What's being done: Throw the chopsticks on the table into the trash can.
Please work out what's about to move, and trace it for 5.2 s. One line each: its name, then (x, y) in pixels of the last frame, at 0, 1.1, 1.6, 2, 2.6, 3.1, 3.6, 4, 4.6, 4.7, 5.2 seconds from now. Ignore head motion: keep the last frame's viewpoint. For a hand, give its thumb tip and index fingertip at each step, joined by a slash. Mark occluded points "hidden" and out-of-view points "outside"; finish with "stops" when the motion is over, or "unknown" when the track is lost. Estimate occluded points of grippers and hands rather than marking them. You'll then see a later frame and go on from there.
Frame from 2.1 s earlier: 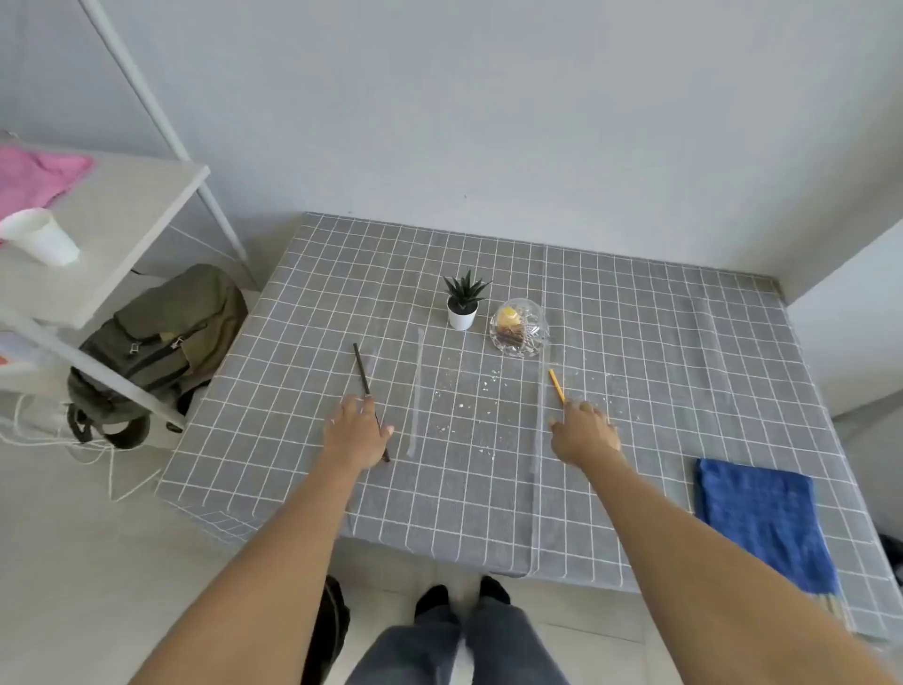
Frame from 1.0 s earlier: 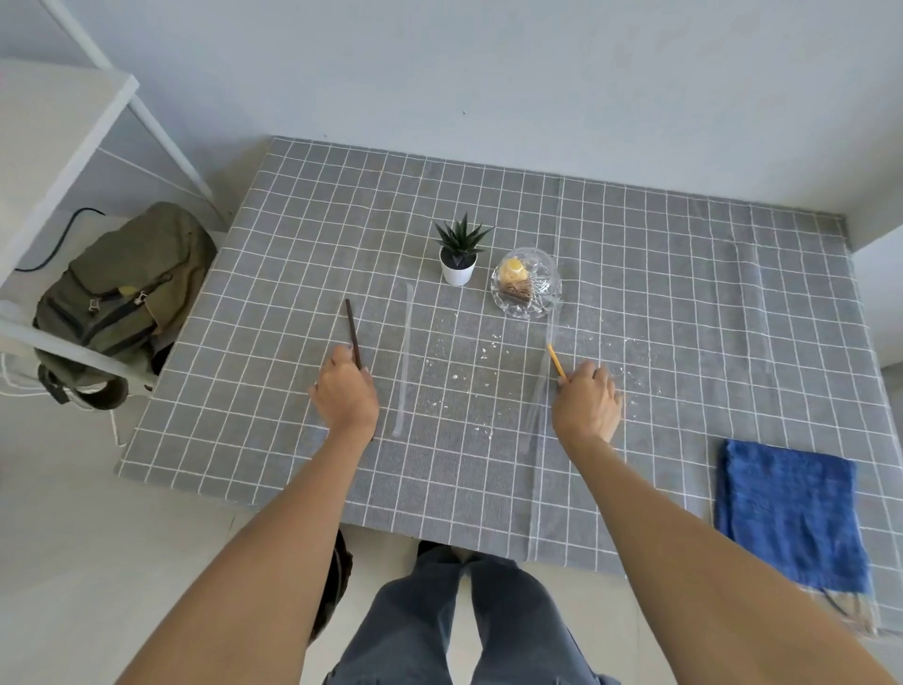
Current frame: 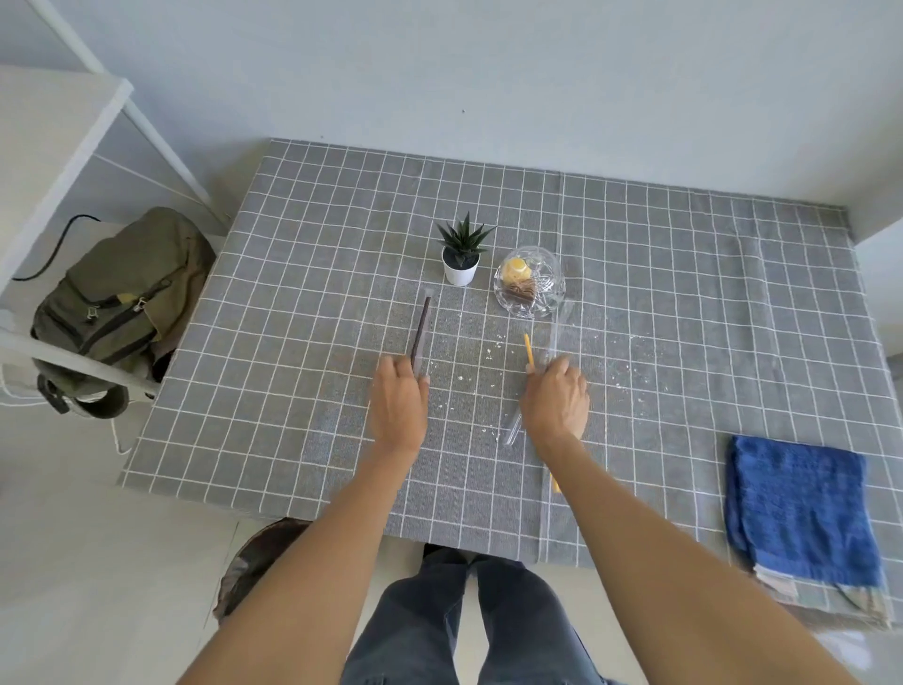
dark brown chopstick: (413, 360) (417, 373) (399, 382) (379, 386) (319, 620) outside outside outside (269, 661) (267, 661) (259, 665)
yellow chopstick: (542, 411) (561, 415) (561, 412) (512, 406) (427, 522) (346, 637) (296, 646) (337, 601) (338, 584) (322, 584) (295, 576)
clear plastic chopstick sleeve: (416, 360) (425, 364) (410, 365) (384, 377) (304, 582) outside outside outside (266, 638) (263, 638) (255, 641)
clear plastic chopstick sleeve: (540, 371) (539, 375) (549, 378) (476, 376) (362, 515) (255, 659) (216, 662) (276, 612) (295, 595) (294, 594) (287, 617)
left hand: (424, 377)/(410, 367) (411, 403)/(408, 385) (394, 392)/(398, 376) (372, 409)/(386, 415) (318, 603)/(328, 597) outside outside unknown
right hand: (534, 365)/(554, 369) (541, 404)/(538, 393) (546, 394)/(551, 398) (488, 399)/(484, 416) (377, 538)/(382, 562) outside outside (279, 632)/(287, 631) (294, 606)/(295, 603) (291, 603)/(291, 599) (280, 580)/(298, 573)

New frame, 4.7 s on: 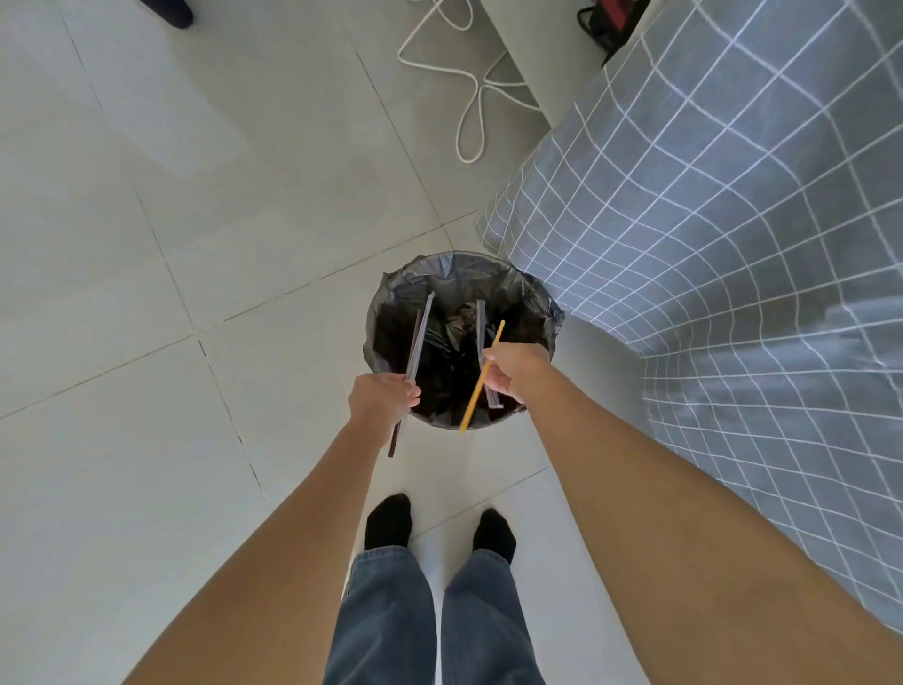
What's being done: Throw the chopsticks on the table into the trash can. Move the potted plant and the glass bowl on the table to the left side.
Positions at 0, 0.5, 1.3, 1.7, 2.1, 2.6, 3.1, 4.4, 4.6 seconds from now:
yellow chopstick: (483, 376) (458, 337) (458, 337) (458, 337) (458, 337) (458, 337) hidden hidden hidden
clear plastic chopstick sleeve: (416, 356) (409, 349) (427, 373) (441, 392) hidden hidden hidden hidden hidden
clear plastic chopstick sleeve: (484, 356) (456, 367) (456, 367) (456, 367) hidden hidden hidden hidden hidden
left hand: (404, 393)/(409, 386) (399, 382)/(405, 376) (440, 364)/(416, 323) (451, 325)/(418, 271) (620, 324)/(544, 227) unknown
right hand: (482, 361)/(486, 358) (491, 328)/(500, 342) (499, 362)/(516, 331) (530, 331)/(551, 287) (792, 337)/(802, 261) unknown

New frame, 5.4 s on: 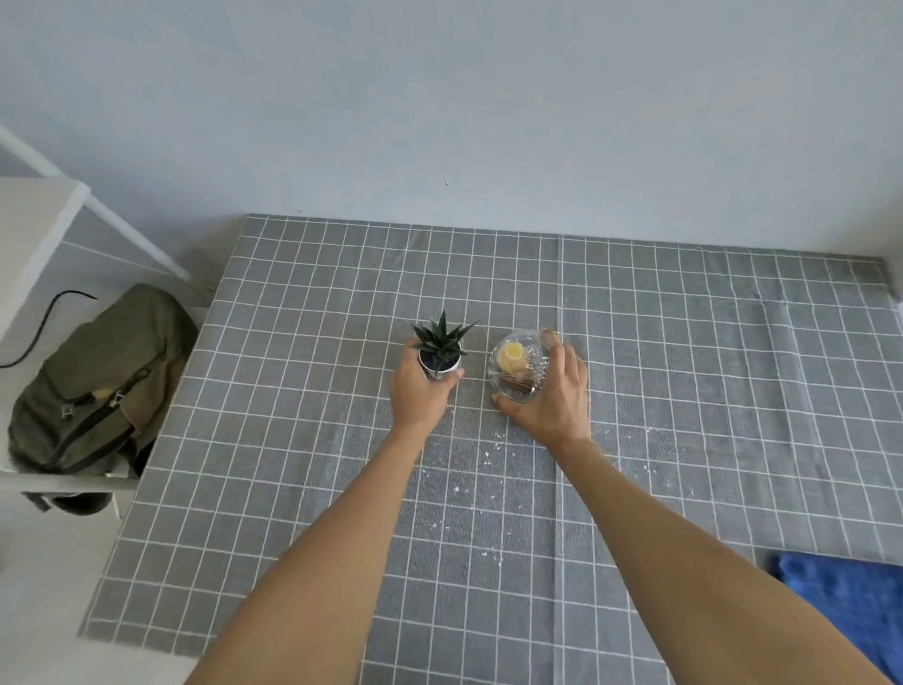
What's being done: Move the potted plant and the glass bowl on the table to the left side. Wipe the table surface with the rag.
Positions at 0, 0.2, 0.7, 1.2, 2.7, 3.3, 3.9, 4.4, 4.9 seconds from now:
small succulent in white pot: (440, 353) (425, 360) (326, 406) (217, 454) (218, 429) stops
cut glass bowl: (523, 366) (528, 368) (463, 383) (330, 384) (284, 358) stops
blue rag: (851, 603) (851, 603) (851, 603) (851, 603) (851, 603) (851, 603) (851, 603) (851, 603) (845, 623)
left hand: (463, 371)/(439, 350) (450, 379)/(423, 357) (358, 418)/(329, 404) (251, 459)/(220, 454) (238, 469)/(189, 448) (345, 519)/(293, 483) (599, 558)/(559, 489) (674, 616)/(637, 539) (664, 608)/(634, 540)
right hand: (495, 398)/(545, 335) (498, 400)/(549, 340) (437, 417)/(482, 350) (312, 425)/(339, 349) (316, 379)/(351, 329) (484, 477)/(513, 423) (751, 593)/(786, 551) (782, 631)/(855, 594) (802, 623)/(874, 602)

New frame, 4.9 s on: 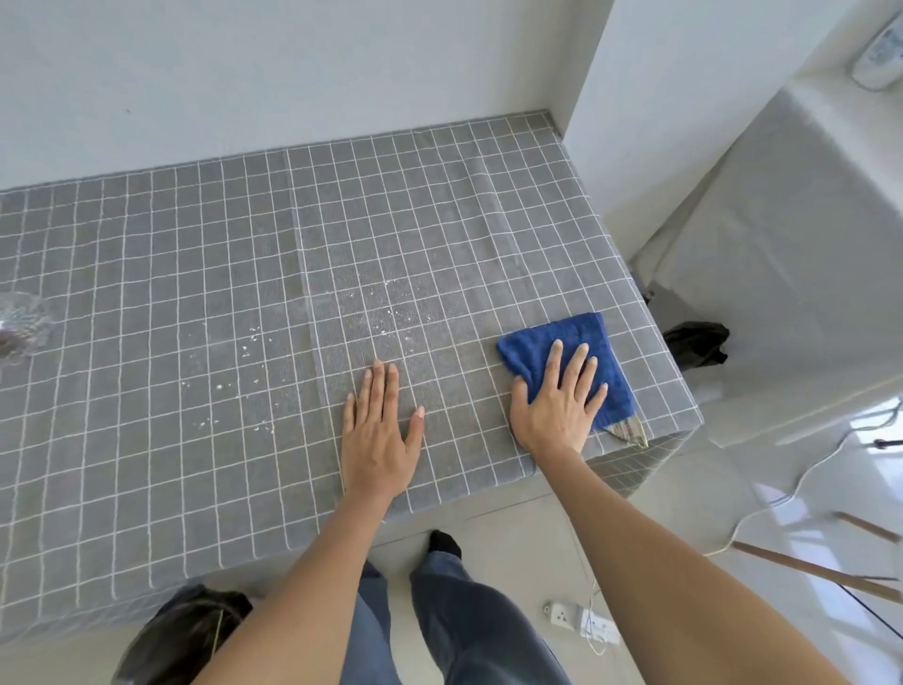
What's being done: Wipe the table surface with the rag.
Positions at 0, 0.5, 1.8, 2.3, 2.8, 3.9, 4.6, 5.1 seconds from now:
blue rag: (567, 376) (579, 369) (411, 288) (419, 288) (367, 296) (383, 302) (365, 297) (380, 281)
left hand: (417, 408)/(387, 369) (417, 408)/(386, 366) (328, 324)/(306, 296) (326, 324)/(306, 294) (316, 332)/(292, 300) stops
right hand: (521, 378)/(563, 344) (558, 368)/(570, 342) (381, 311)/(371, 274) (414, 306)/(390, 271) (367, 316)/(334, 285) (357, 304)/(359, 281) (336, 296)/(340, 283) (355, 279)/(355, 269)

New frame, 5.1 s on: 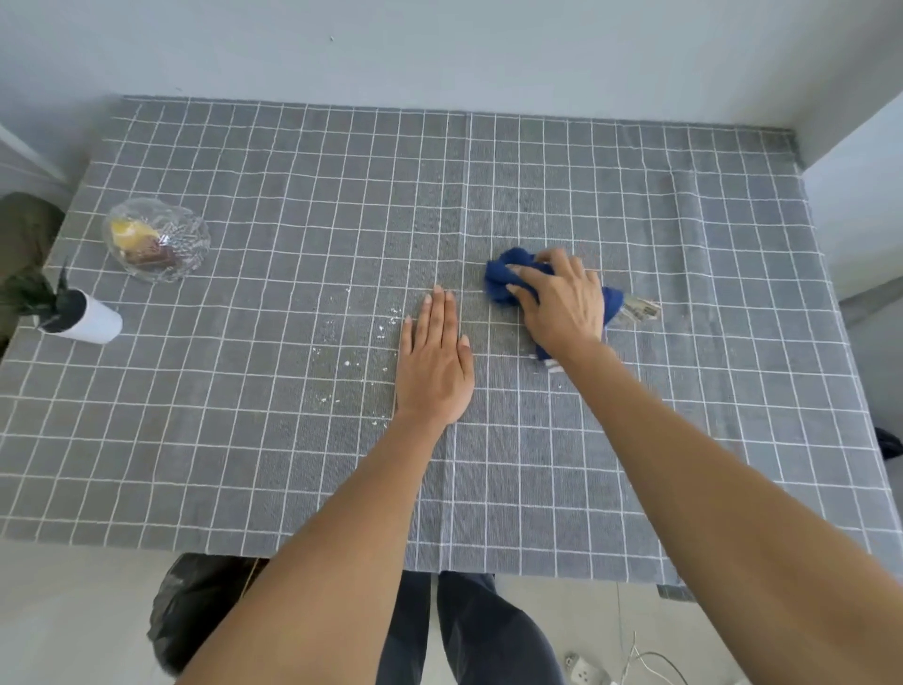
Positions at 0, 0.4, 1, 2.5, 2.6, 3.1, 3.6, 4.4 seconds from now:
blue rag: (550, 298) (562, 294) (561, 296) (550, 362) (554, 360) (552, 359) (600, 355) (565, 378)
left hand: (458, 333)/(443, 292) (458, 333)/(443, 291) (458, 335)/(444, 293) (465, 358)/(456, 313) stops
right hand: (518, 285)/(517, 272) (543, 299)/(521, 270) (540, 294)/(529, 267) (539, 378)/(523, 324) (543, 383)/(524, 328) (538, 376)/(512, 325) (590, 370)/(559, 332) (554, 397)/(522, 361)

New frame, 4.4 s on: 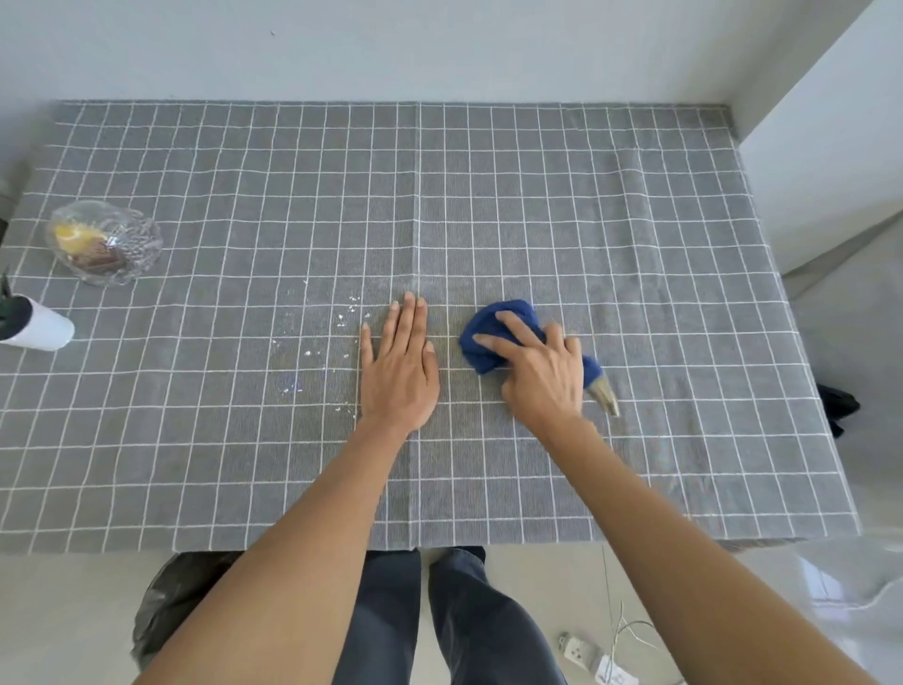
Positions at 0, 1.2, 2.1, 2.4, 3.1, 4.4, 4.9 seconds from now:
blue rag: (523, 352) (552, 353) (574, 375) (585, 329) (559, 306) (533, 293) (514, 313)
right hand: (514, 371)/(481, 339) (547, 364)/(508, 338) (567, 400)/(534, 369) (574, 347)/(547, 303) (540, 318)/(520, 276) (517, 305)/(497, 262) (499, 329)/(474, 283)

